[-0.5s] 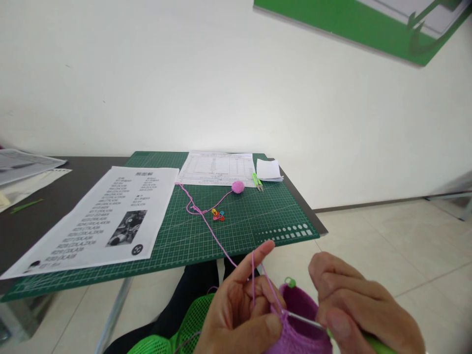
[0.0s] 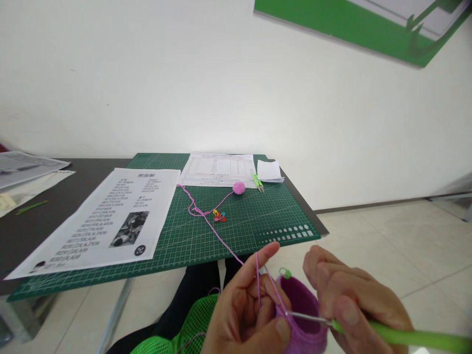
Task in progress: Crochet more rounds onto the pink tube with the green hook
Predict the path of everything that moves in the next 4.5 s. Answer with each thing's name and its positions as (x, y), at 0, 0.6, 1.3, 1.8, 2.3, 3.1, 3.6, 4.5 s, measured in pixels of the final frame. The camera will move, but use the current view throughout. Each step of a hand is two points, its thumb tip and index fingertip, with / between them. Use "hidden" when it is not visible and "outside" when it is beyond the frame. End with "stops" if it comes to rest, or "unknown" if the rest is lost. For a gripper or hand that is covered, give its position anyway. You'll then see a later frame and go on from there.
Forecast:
pink crocheted tube: (301, 317) (290, 301) (300, 323) (306, 330) (301, 325) (294, 319) (303, 322) (271, 282)
green crochet hook: (361, 330) (311, 335) (352, 336) hidden hidden (332, 345) (326, 335) (316, 320)
left hand: (296, 319)/(275, 246) (301, 322)/(247, 230) (292, 323)/(266, 236) (304, 335)/(273, 242) unknown
right hand: (336, 295)/(337, 331) (304, 330)/(289, 311) (313, 300)/(310, 332) unknown

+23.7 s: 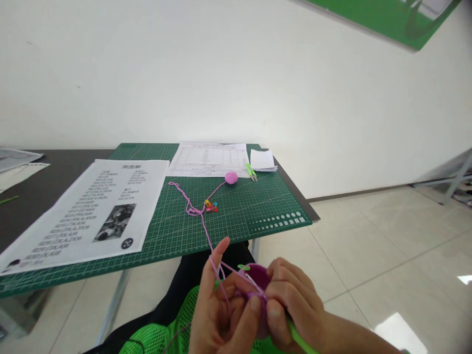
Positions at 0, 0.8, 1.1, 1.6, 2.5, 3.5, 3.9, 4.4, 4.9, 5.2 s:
pink crocheted tube: (257, 295) (269, 323) (273, 319) (277, 321) (284, 324) (295, 327) (292, 325) (282, 323) (289, 323) (292, 327)
green crochet hook: (292, 329) (322, 342) (320, 335) (302, 325) (340, 333) (363, 341) (350, 337) (325, 331) (340, 339) (347, 345)
pink yarn strand: (209, 243) (211, 244) (211, 244) (212, 244) (214, 246) (220, 246) stops
left hand: (257, 288)/(223, 241) (255, 300)/(236, 243) (264, 311)/(244, 245) unknown
right hand: (272, 297)/(263, 311) (299, 328)/(285, 345) (291, 312)/(288, 336) (271, 283)/(287, 327) (302, 299)/(314, 342) (316, 304)/(335, 353) (307, 302)/(326, 343) (303, 291)/(299, 322) (315, 312)/(304, 331) (333, 329)/(312, 346)

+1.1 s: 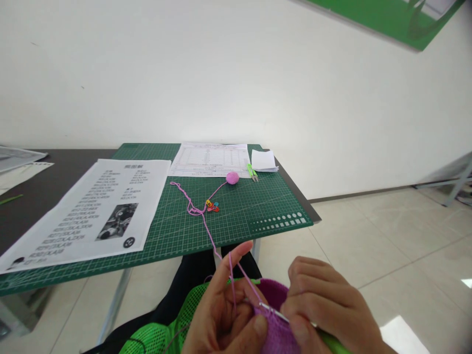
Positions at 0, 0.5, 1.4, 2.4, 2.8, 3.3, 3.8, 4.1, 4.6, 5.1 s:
pink crocheted tube: (274, 319) (278, 321) (285, 324) (296, 327) (293, 325) (283, 322) (290, 323) (293, 327) (297, 330) (300, 329)
green crochet hook: (321, 335) (303, 325) (341, 334) (365, 342) (351, 338) (327, 331) (341, 339) (349, 345) (351, 352) (356, 351)
pink yarn strand: (212, 243) (213, 244) (215, 245) (222, 246) (223, 245) (219, 245) (222, 245) stops
right hand: (292, 312)/(289, 336) (272, 283)/(288, 327) (303, 300)/(315, 342) (317, 304)/(336, 353) (308, 302)/(327, 344) (304, 291)/(300, 323) (317, 312)/(305, 331) (335, 330)/(313, 346) (346, 336)/outside (342, 318)/outside

